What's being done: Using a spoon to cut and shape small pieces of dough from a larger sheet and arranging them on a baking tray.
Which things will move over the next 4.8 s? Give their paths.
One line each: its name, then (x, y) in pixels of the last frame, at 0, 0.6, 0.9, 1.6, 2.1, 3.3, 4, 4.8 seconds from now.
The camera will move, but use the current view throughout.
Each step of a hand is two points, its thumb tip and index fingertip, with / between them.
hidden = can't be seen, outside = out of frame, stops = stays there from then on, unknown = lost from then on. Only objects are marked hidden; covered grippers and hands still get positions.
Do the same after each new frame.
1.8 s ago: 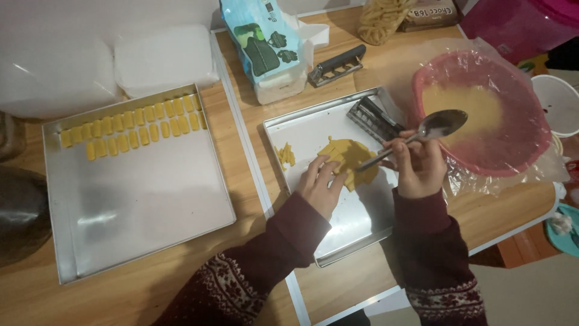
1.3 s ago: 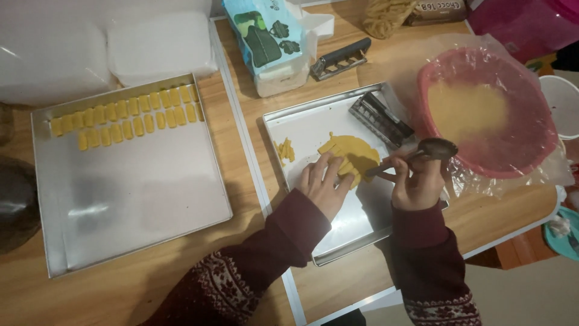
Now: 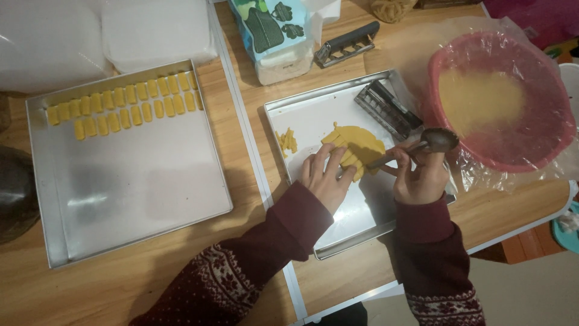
metal spoon: (414, 150) (410, 150) (407, 148) (411, 143) (416, 141) (412, 141) (403, 145) (407, 147)
left hand: (337, 185)/(350, 170) (340, 187)/(355, 172) (335, 183)/(350, 172) (338, 183)/(354, 172) (341, 185)/(357, 167) (330, 182)/(356, 166) (342, 185)/(358, 161) (355, 191)/(352, 181)
right hand: (405, 147)/(412, 145) (403, 148)/(411, 142) (399, 149)/(406, 146) (403, 146)/(412, 139) (404, 145)/(413, 139) (393, 145)/(405, 138) (384, 151)/(395, 144) (390, 154)/(397, 148)

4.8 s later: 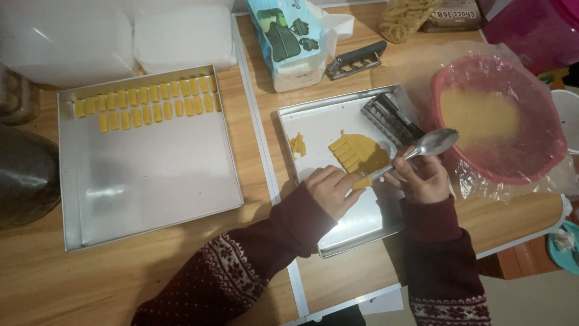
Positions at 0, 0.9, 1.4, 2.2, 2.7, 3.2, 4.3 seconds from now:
metal spoon: (410, 155) (404, 166) (403, 167) (407, 165) (404, 167) (411, 162) (407, 166)
small rectangular yellow dough piece: (362, 184) (354, 180) (354, 181) (356, 181) (356, 182) (363, 177) (366, 197)
left hand: (362, 191)/(359, 181) (359, 186)/(359, 178) (359, 189)/(358, 179) (360, 189)/(359, 178) (361, 189)/(360, 178) (361, 190)/(359, 177) (370, 218)/(378, 184)
right hand: (394, 160)/(401, 155) (407, 161)/(397, 162) (406, 164)/(394, 165) (414, 161)/(401, 163) (409, 165)/(394, 166) (419, 156)/(405, 159) (414, 155)/(398, 168)

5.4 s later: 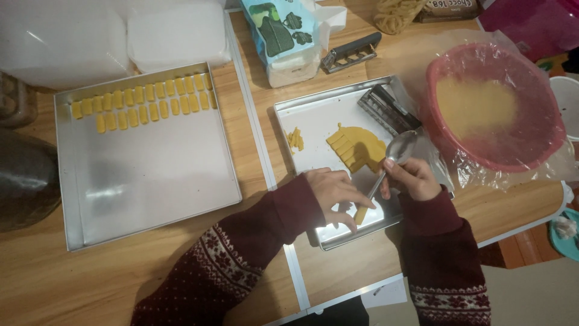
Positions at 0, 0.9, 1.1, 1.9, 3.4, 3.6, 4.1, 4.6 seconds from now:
metal spoon: (387, 170) (397, 159) (398, 160) (410, 157) (398, 163) (407, 159) (422, 154) (426, 146)
small rectangular yellow dough piece: (360, 215) (350, 177) (348, 174) (347, 174) (348, 176) (352, 173) (350, 170) (313, 129)
left hand: (359, 229)/(372, 206) (354, 184)/(355, 170) (354, 181)/(351, 168) (354, 181)/(352, 169) (358, 188)/(354, 170) (352, 181)/(355, 169) (351, 177)/(350, 165) (317, 146)/(314, 125)
right hand: (387, 164)/(378, 170) (402, 152)/(391, 157) (402, 153)/(389, 157) (417, 148)/(412, 158) (399, 157)/(395, 160) (410, 155)/(408, 155) (430, 151)/(426, 154) (442, 141)/(438, 141)

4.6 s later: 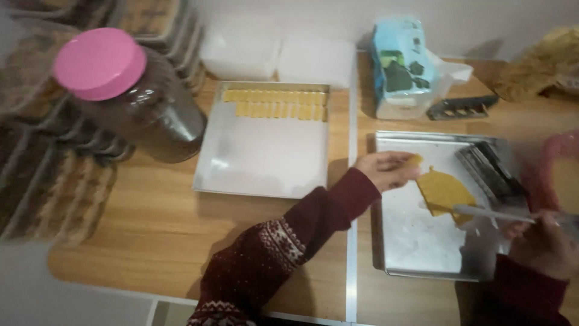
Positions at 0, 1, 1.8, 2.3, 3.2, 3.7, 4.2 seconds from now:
metal spoon: (525, 218) (500, 215) (502, 217) stops
left hand: (415, 175)/(414, 158) (235, 99)/(224, 99) (224, 99)/(226, 103) (223, 99)/(227, 103) (231, 118)/(228, 108) (230, 111)/(230, 108) (228, 116)/(235, 107)
right hand: (548, 218)/(542, 217) (520, 209)/(521, 212) (521, 212)/(513, 217) (519, 215)/(510, 219) (522, 215)/(521, 221) (524, 216)/(521, 221) (527, 216)/(521, 222)

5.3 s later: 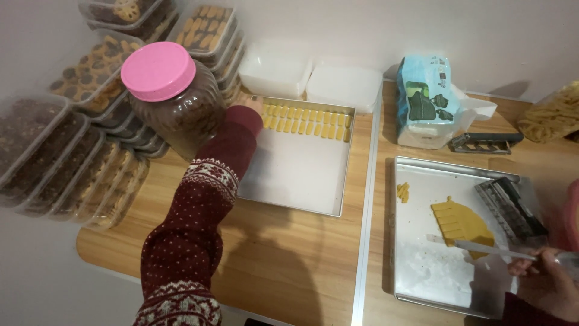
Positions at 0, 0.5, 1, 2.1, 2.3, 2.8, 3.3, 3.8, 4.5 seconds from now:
metal spoon: (521, 255) (522, 256) (523, 256) (545, 246) (563, 251) (555, 223) (548, 218) (565, 222) (557, 222)
left hand: (256, 115)/(257, 100) (250, 110)/(253, 104) (256, 109)/(258, 108) (306, 104)/(316, 92) (385, 153)/(397, 155) (488, 221)/(480, 213) (467, 219)/(455, 216) (432, 184)/(419, 187) (438, 183)/(435, 174)
right hand: (545, 254)/(543, 261) (546, 256)/(543, 259) (545, 255)/(543, 258) (544, 248)/(562, 257) (567, 248)/(568, 249) (558, 221)/(576, 215) (499, 212)/(495, 210) (525, 211)/(519, 212) (518, 214)/(514, 214)

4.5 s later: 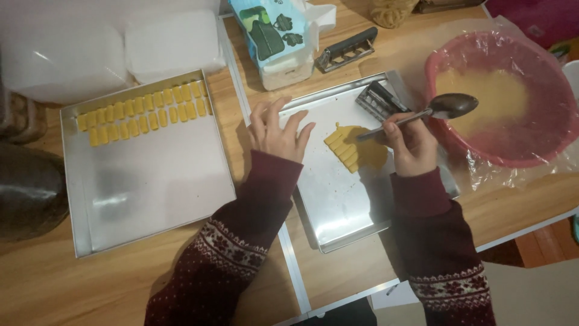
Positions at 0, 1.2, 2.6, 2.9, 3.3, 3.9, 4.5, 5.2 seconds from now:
metal spoon: (419, 116) (415, 125) (399, 134) (404, 130) (407, 129) (411, 130) (413, 129) (406, 133)
left hand: (310, 125)/(304, 116) (333, 156)/(343, 148) (324, 180)/(342, 153) (326, 173)/(344, 151) (326, 176)/(343, 152) (326, 176)/(344, 151) (328, 174)/(345, 150) (331, 167)/(347, 149)
right hand: (387, 122)/(385, 123) (389, 133)/(392, 136) (380, 140)/(384, 146) (383, 138)/(387, 145) (385, 137)/(387, 142) (389, 138)/(389, 141) (390, 141)/(390, 141) (379, 143)/(379, 141)

